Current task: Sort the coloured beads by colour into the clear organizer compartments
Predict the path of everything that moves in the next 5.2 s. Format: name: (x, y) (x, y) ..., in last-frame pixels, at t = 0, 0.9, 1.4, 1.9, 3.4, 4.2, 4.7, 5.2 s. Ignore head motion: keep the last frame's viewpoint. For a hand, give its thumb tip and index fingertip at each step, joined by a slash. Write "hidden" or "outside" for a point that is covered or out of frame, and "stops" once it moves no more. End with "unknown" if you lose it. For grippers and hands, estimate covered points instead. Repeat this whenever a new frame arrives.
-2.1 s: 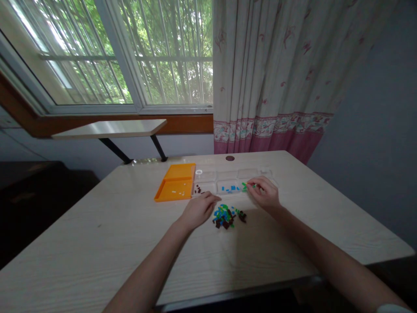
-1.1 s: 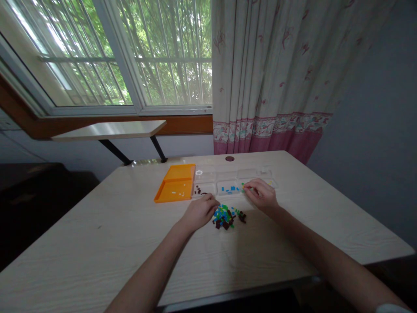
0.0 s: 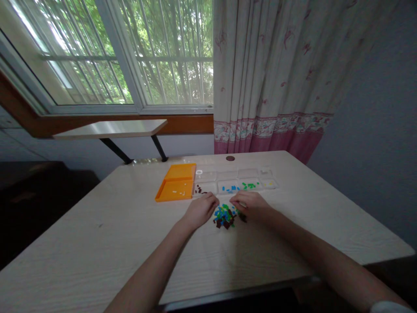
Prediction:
small green bead: hidden (227, 205) (245, 183) (244, 184) hidden hidden hidden hidden
small blue bead: hidden hidden hidden hidden hidden (227, 203) (228, 203) (239, 188)
left hand: (217, 203)/(218, 205) (224, 205)/(226, 207) (214, 203)/(220, 202) (216, 206)/(223, 204) (217, 201)/(219, 203) (225, 202)/(226, 206) (226, 204)/(228, 203) (219, 202)/(221, 204)
right hand: (236, 202)/(233, 202) (231, 207)/(229, 207) (249, 186)/(246, 185) (247, 187)/(244, 186) (238, 195)/(234, 194) (230, 205)/(229, 204) (231, 205)/(229, 204) (242, 191)/(241, 190)

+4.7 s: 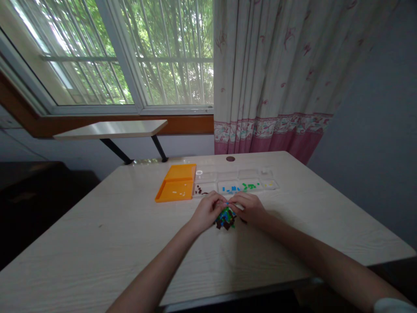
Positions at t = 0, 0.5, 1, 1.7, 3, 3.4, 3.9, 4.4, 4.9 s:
small blue bead: (227, 203) (239, 189) (245, 184) (239, 186) hidden hidden hidden hidden hidden
dark brown bead: hidden hidden hidden hidden hidden hidden hidden (227, 202) (211, 187)
left hand: (226, 204)/(227, 203) (219, 203)/(220, 204) (215, 204)/(217, 205) (215, 204)/(217, 206) (218, 230)/(219, 208) (224, 215)/(223, 214) (228, 211)/(227, 209) (223, 205)/(225, 203) (211, 191)/(210, 188)
right hand: (230, 206)/(229, 204) (242, 192)/(241, 191) (249, 188)/(246, 187) (244, 187)/(241, 186) (241, 218)/(238, 215) (237, 211)/(236, 212) (230, 206)/(230, 204) (231, 204)/(231, 201) (241, 220)/(239, 216)

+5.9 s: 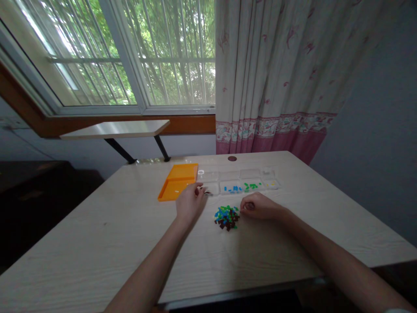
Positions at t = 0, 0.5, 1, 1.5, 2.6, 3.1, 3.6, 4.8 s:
dark brown bead: hidden (231, 204) (231, 204) (216, 190) (203, 184) hidden hidden hidden
dark brown bead: hidden hidden hidden hidden hidden (234, 204) (232, 206) (206, 183)
left hand: (203, 188)/(202, 186) (229, 208)/(227, 205) (227, 206)/(229, 204) (216, 195)/(216, 193) (202, 187)/(201, 185) (223, 205)/(225, 204) (229, 209)/(230, 208) (205, 187)/(205, 186)
right hand: (243, 211)/(243, 213) (232, 203)/(233, 206) (231, 204)/(232, 207) (238, 214)/(238, 215) (244, 216)/(240, 218) (235, 206)/(236, 207) (233, 207)/(233, 208) (242, 208)/(238, 208)

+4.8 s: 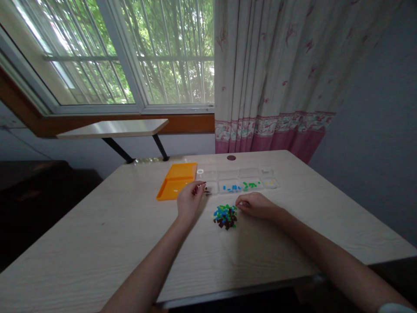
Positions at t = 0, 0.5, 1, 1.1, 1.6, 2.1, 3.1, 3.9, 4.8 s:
small green bead: hidden hidden (230, 205) (229, 205) (229, 205) (230, 206) (250, 178) hidden hidden
left hand: (204, 186)/(204, 185) (210, 191)/(208, 193) (227, 209)/(226, 207) (228, 209)/(226, 207) (227, 208)/(226, 206) (226, 209)/(226, 207) (224, 215)/(225, 215) (231, 207)/(224, 204) (228, 205)/(228, 203)
right hand: (241, 207)/(237, 207) (239, 208)/(234, 206) (231, 204)/(232, 206) (230, 205)/(231, 206) (231, 207)/(231, 206) (234, 207)/(232, 206) (253, 181)/(251, 180) (231, 211)/(227, 206) (232, 207)/(228, 199)

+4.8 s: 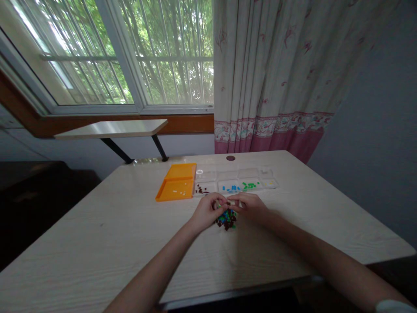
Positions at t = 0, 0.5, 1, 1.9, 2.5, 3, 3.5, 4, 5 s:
dark brown bead: (228, 203) (211, 185) (213, 187) hidden hidden hidden hidden hidden hidden
small green bead: hidden hidden hidden hidden hidden (228, 203) (229, 202) (231, 201) (244, 183)
left hand: (227, 206)/(227, 203) (211, 189)/(209, 187) (212, 191)/(211, 189) (217, 199)/(219, 199) (227, 209)/(228, 208) (226, 206)/(228, 206) (227, 205)/(227, 206) (225, 204)/(226, 204) (219, 203)/(220, 205)
right hand: (231, 207)/(228, 199) (240, 207)/(236, 207) (239, 208)/(236, 208) (233, 204)/(235, 206) (229, 206)/(231, 208) (231, 206)/(230, 205) (232, 207)/(230, 205) (234, 203)/(233, 203) (249, 189)/(246, 188)

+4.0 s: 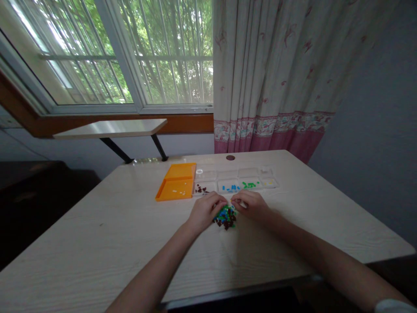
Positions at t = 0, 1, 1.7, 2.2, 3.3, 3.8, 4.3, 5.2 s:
small green bead: (231, 201) (244, 183) hidden hidden hidden hidden hidden hidden
small green bead: hidden hidden hidden hidden hidden hidden (229, 205) (243, 183)
left hand: (225, 203)/(226, 204) (219, 203)/(220, 205) (210, 203)/(210, 205) (215, 206)/(220, 207) (216, 207)/(220, 208) (219, 207)/(221, 208) (226, 208)/(227, 208) (218, 202)/(219, 204)
right hand: (234, 203)/(232, 202) (249, 188)/(246, 188) (267, 178)/(264, 178) (238, 207)/(233, 206) (238, 209)/(235, 209) (236, 207)/(234, 206) (232, 207)/(231, 206) (246, 189)/(244, 188)

